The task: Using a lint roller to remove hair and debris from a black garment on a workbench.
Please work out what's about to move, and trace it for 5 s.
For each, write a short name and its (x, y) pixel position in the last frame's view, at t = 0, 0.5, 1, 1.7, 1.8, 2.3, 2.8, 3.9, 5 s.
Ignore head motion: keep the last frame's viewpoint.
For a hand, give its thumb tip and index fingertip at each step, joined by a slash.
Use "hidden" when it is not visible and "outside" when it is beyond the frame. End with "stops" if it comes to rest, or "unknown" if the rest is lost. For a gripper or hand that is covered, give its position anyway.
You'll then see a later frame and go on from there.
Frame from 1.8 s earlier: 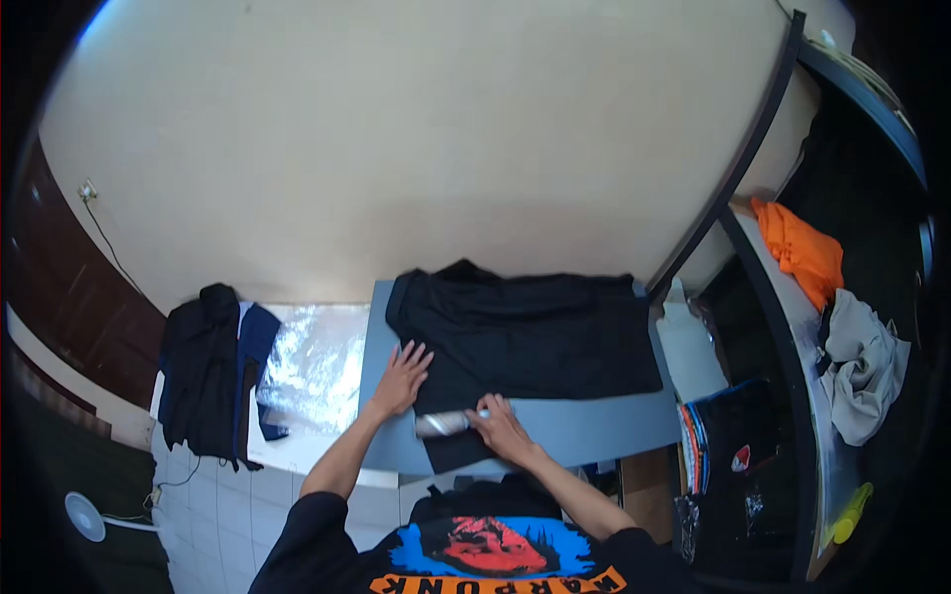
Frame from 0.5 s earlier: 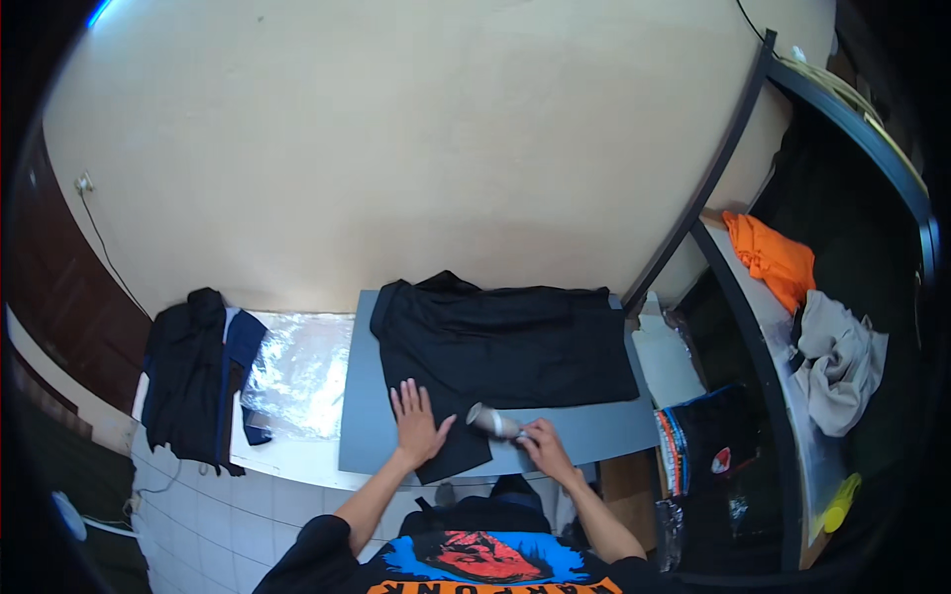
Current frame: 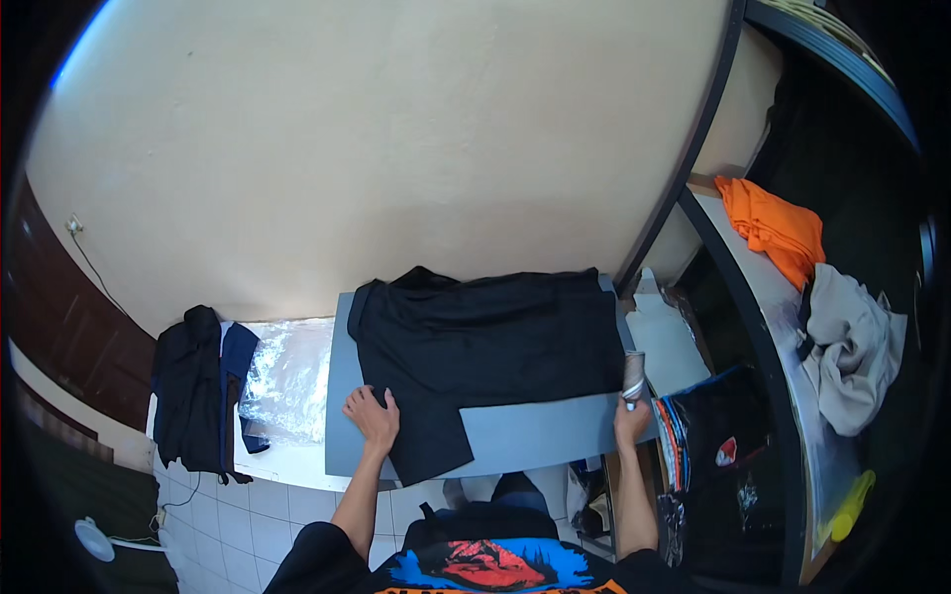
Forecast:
lint roller: (633, 377) (631, 364) (642, 409) (465, 340) (472, 343) (607, 307) (571, 318) (572, 319) (594, 311)
black short-sleeved shirt: (483, 347) (482, 349) (494, 382) (488, 385) (488, 385) (484, 379) (480, 357) (492, 372) (486, 389)
left hand: (389, 392)/(370, 387) (355, 384)/(347, 397) (356, 464)/(339, 477) (425, 330)/(411, 306) (419, 324)/(393, 304) (409, 302)/(382, 290) (424, 303)/(411, 303) (390, 277)/(384, 270) (443, 347)/(434, 321)
right hand: (619, 395)/(629, 402) (618, 381)/(621, 387) (628, 439)/(638, 433) (486, 370)/(490, 364) (484, 369)/(489, 363) (608, 332)/(613, 331) (576, 346)/(581, 343) (578, 341)/(583, 340) (597, 332)/(602, 330)

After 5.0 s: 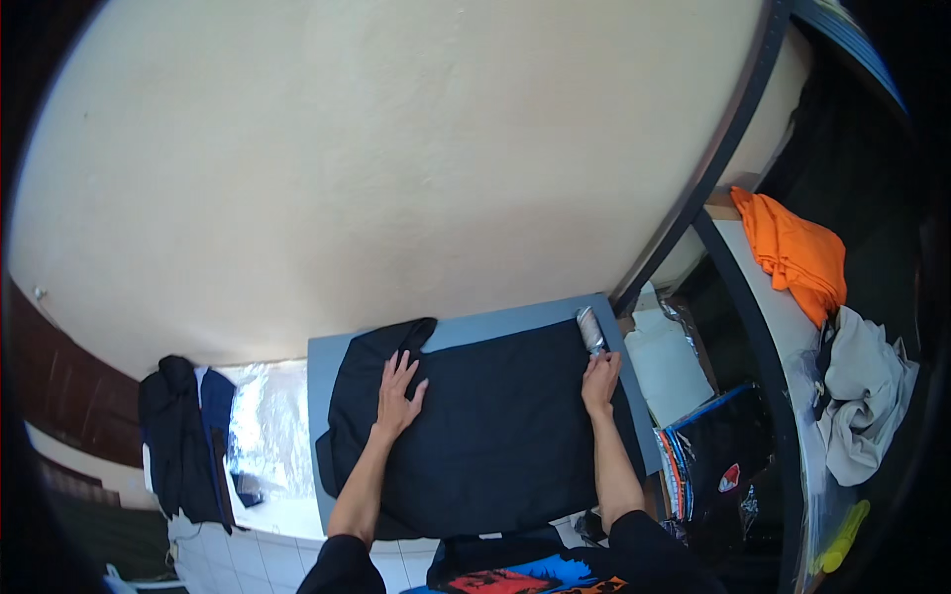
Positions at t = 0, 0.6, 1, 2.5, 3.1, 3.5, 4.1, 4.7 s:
lint roller: (591, 333) (575, 353) (575, 350) (557, 342) (560, 336) (565, 331) (515, 354) (515, 360)
left hand: (428, 388)/(416, 360) (352, 375)/(335, 370) (343, 381)/(325, 394) (380, 350)/(379, 345) (424, 394)/(415, 365) (444, 385)/(421, 351) stops
right hand: (595, 357)/(600, 353) (582, 382)/(587, 374) (581, 378)/(588, 372) (558, 371)/(572, 354) (561, 370)/(576, 356) (574, 357)/(587, 347) (518, 380)/(532, 378) (527, 382)/(544, 358)

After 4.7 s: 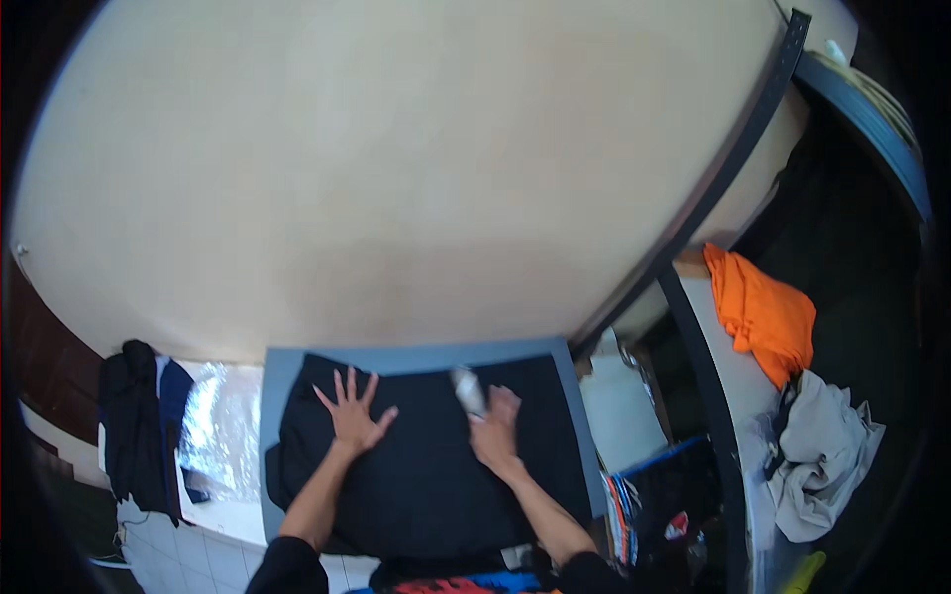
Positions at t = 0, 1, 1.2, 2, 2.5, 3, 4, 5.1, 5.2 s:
lint roller: (470, 394) (511, 373) (507, 355) (501, 527) (570, 495) (336, 513) (332, 551) (567, 504) (572, 505)
black short-sleeved shirt: (435, 457) (431, 452) (430, 441) (434, 444) (434, 444) (431, 434) (422, 442) (416, 454) (416, 454)
left hand: (399, 412)/(376, 374) (372, 402)/(344, 366) (372, 384)/(345, 349) (358, 516)/(311, 492) (301, 493)/(274, 482) (285, 450)/(280, 452) (282, 463)/(280, 467) (356, 511)/(318, 478) (360, 515)/(320, 483)
right hand: (479, 416)/(499, 394) (519, 396)/(522, 391) (517, 380)/(522, 384) (511, 553)/(519, 554) (563, 523)/(567, 522) (368, 516)/(362, 505) (360, 543)/(355, 538) (559, 526)/(559, 526) (558, 527)/(559, 527)

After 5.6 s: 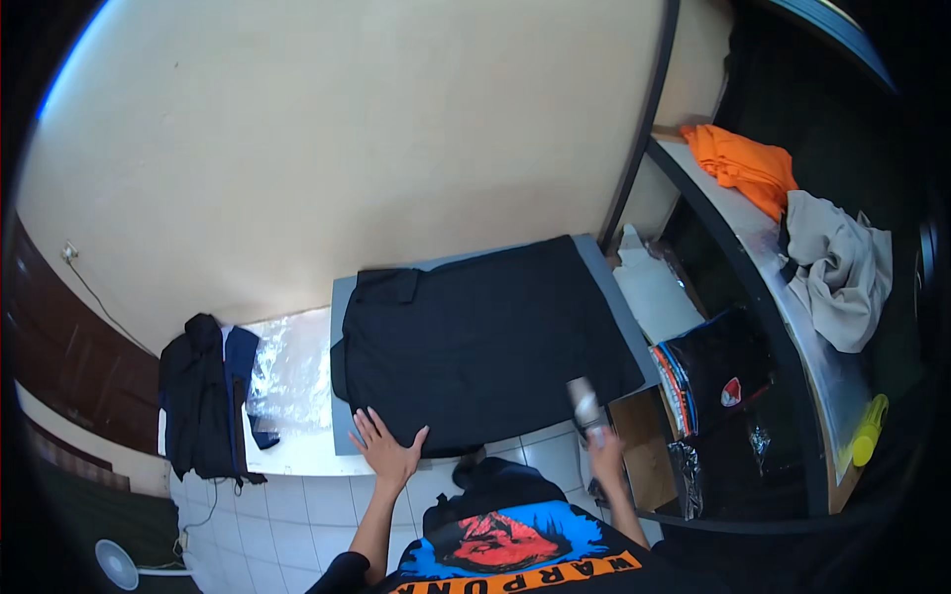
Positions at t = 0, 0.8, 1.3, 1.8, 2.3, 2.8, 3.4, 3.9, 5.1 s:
lint roller: (585, 405) (634, 371) (588, 366) (440, 399) (631, 335) (642, 379) (381, 381) (386, 428) (614, 362)
left hand: (425, 433)/(368, 414) (400, 444)/(351, 426) (432, 409)/(397, 379) (423, 390)/(402, 357) (421, 389)/(396, 357) (416, 422)/(387, 393) (355, 330)/(344, 338) (357, 329)/(349, 335) (403, 411)/(374, 384)
right hand: (592, 434)/(597, 434) (630, 399)/(637, 397) (592, 396)/(598, 395) (470, 420)/(477, 417) (634, 361)/(639, 362) (634, 405)/(639, 410) (403, 366)/(397, 359) (415, 413)/(413, 408) (610, 395)/(613, 398)

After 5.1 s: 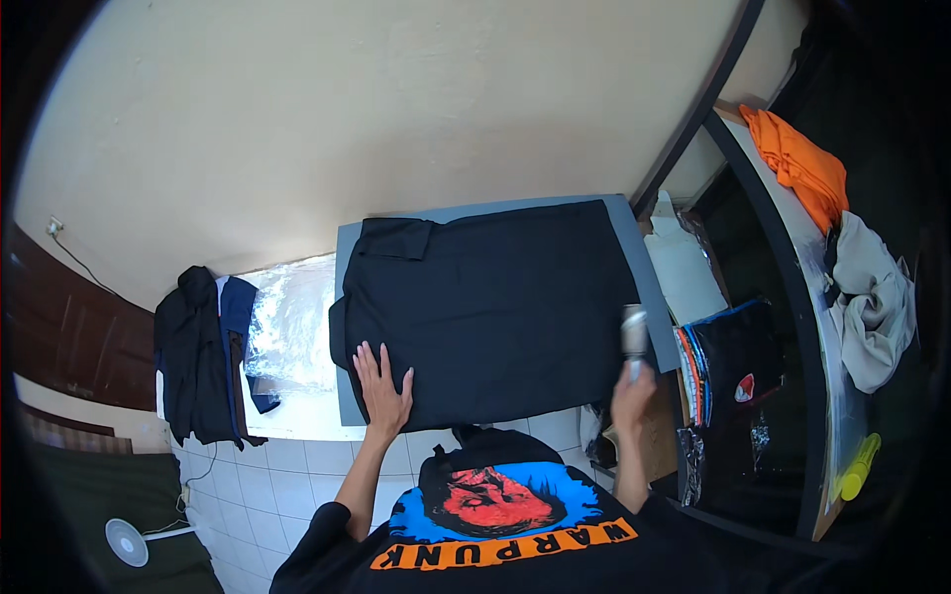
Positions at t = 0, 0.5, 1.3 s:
lint roller: (635, 336) (661, 373) (510, 268)
left hand: (410, 374)/(380, 345) (390, 394)/(347, 390) (453, 281)/(442, 257)
right hand: (627, 370)/(629, 372) (652, 402)/(651, 406) (528, 306)/(532, 306)

